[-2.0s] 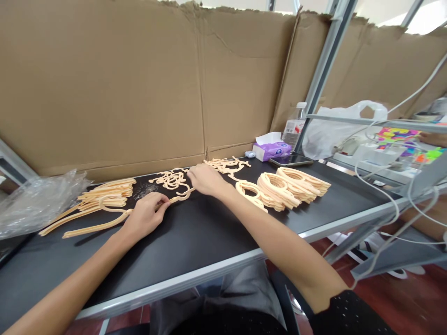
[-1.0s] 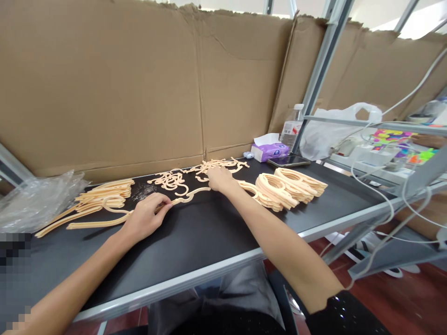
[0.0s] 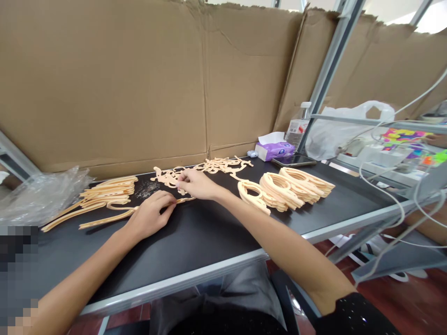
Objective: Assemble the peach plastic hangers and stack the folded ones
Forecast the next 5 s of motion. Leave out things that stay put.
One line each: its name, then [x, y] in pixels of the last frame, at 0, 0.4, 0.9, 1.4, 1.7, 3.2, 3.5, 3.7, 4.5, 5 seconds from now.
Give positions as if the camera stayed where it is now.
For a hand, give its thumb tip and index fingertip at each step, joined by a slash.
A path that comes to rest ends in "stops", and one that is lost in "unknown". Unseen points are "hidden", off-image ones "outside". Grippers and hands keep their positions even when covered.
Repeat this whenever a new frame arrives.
peach plastic folding hanger: [134, 210] [131, 213] [149, 207] [151, 208] [152, 207] [162, 193] [159, 180] [163, 173] stops
peach plastic hanger arm piece: hidden hidden hidden hidden hidden [121, 176] [128, 182] [130, 183] [147, 194] [149, 193]
left hand: [175, 204]/[177, 207] [172, 199]/[171, 200] [156, 183]/[159, 194] [155, 188]/[156, 188] [161, 189]/[163, 190] [125, 181]/[125, 166] [122, 186]/[133, 181] [124, 184]/[133, 177] [147, 197]/[150, 200] [148, 196]/[145, 202]
right hand: [177, 184]/[179, 188] [175, 190]/[176, 192] [168, 196]/[165, 196] [163, 215]/[167, 208] [168, 207]/[164, 205] [186, 187]/[179, 186] [190, 181]/[185, 180] [193, 176]/[187, 175] [193, 168]/[187, 169] [184, 169]/[182, 169]

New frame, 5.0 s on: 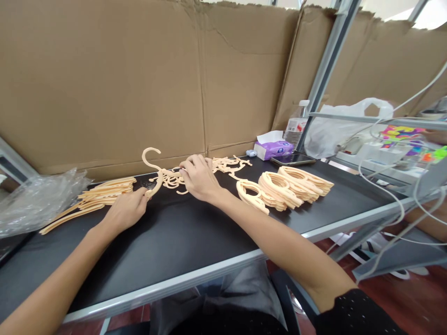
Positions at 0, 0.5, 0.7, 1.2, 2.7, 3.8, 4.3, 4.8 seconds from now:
peach plastic folding hanger: [162, 173] [176, 174] [178, 174] [194, 168] [192, 168] [189, 170] [189, 171] [186, 172]
peach plastic hanger arm piece: [147, 194] [156, 194] [160, 195] [157, 193] [161, 199] [161, 202] hidden hidden
left hand: [147, 197]/[144, 203] [159, 199]/[158, 206] [158, 199]/[159, 204] [154, 193]/[158, 195] [163, 202]/[164, 201] [165, 203]/[163, 208] stops
right hand: [182, 169]/[181, 170] [157, 190]/[162, 197] [163, 187]/[165, 196] [178, 180]/[176, 185] [178, 182]/[178, 186] [175, 184]/[176, 188] [174, 185]/[175, 191] [172, 184]/[175, 192]

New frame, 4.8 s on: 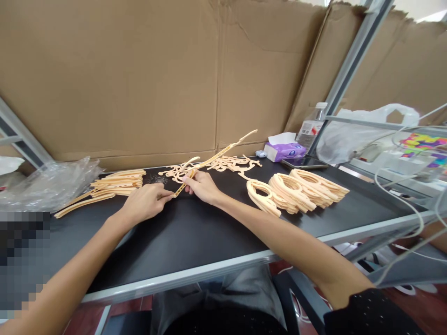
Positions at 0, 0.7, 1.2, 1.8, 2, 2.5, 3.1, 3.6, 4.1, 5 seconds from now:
peach plastic folding hanger: [197, 167] [198, 164] [201, 163] [202, 159] [202, 158] [204, 156] [190, 153] [190, 153] [193, 157] [194, 150]
peach plastic hanger arm piece: hidden hidden hidden hidden hidden [168, 188] [163, 182] [164, 181] [162, 181] [145, 177]
left hand: [172, 195]/[173, 201] [172, 195]/[173, 196] [174, 195]/[175, 198] [171, 194]/[173, 195] [173, 194]/[173, 195] [176, 188]/[174, 183] [167, 183]/[164, 186] [165, 183]/[164, 187] [165, 183]/[163, 181] [161, 179]/[154, 180]
right hand: [183, 178]/[185, 186] [186, 177]/[187, 185] [189, 176]/[188, 182] [189, 173]/[189, 180] [189, 172]/[189, 178] [186, 169]/[186, 174] [216, 147]/[216, 153] [223, 149]/[219, 148] [217, 152]/[220, 152] [220, 150]/[222, 152]

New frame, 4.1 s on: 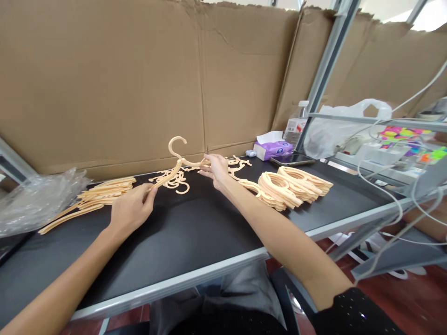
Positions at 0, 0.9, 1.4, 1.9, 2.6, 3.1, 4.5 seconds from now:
peach plastic folding hanger: [181, 162] [182, 155] [181, 156] [180, 161] [173, 169] [171, 172] [166, 208]
peach plastic hanger arm piece: [152, 189] [134, 186] [116, 172] [129, 177] [147, 182] [148, 194] hidden
left hand: [154, 190]/[153, 188] [150, 187]/[144, 187] [146, 182]/[131, 177] unknown
right hand: [205, 156]/[209, 156] [208, 153]/[210, 155] [207, 154]/[209, 156] [205, 156]/[207, 157] [198, 159]/[200, 160] [196, 160]/[198, 161] [169, 192]/[165, 192]

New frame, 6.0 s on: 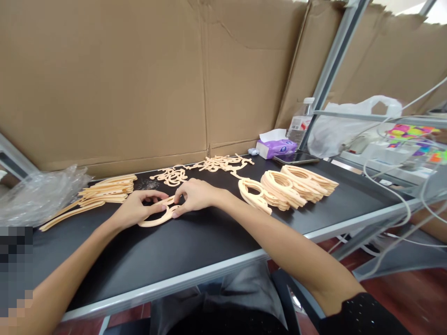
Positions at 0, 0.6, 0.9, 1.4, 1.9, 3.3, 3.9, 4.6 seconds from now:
peach plastic folding hanger: [159, 215] [158, 215] [158, 215] [157, 216] [159, 209] [250, 191] [253, 197] [253, 198]
left hand: [168, 206]/[168, 200] [169, 203]/[168, 200] [170, 204]/[168, 200] [170, 202]/[167, 200] [158, 186]/[155, 186] [163, 193]/[166, 191] [165, 196]/[166, 194] [164, 197]/[166, 195]
right hand: [173, 218]/[175, 205] [168, 224]/[168, 207] [168, 223]/[168, 209] [168, 224]/[170, 211] [170, 219]/[172, 204] [253, 195]/[264, 184] [239, 185]/[247, 174] [236, 189]/[242, 178]

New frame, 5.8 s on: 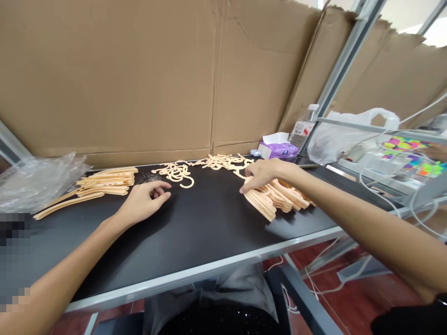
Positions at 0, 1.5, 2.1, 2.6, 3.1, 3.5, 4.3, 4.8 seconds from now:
left hand: [171, 194]/[171, 190] [172, 196]/[172, 190] [171, 196]/[171, 191] [172, 197]/[172, 191] [171, 196]/[172, 191] [171, 197]/[172, 191] [131, 182]/[135, 174] [113, 189]/[114, 186]
right hand: [241, 191]/[248, 179] [243, 198]/[249, 187] [241, 196]/[248, 185] [242, 197]/[247, 185] [242, 197]/[246, 184] [240, 197]/[244, 183] [178, 194]/[177, 194] [195, 184]/[193, 183]

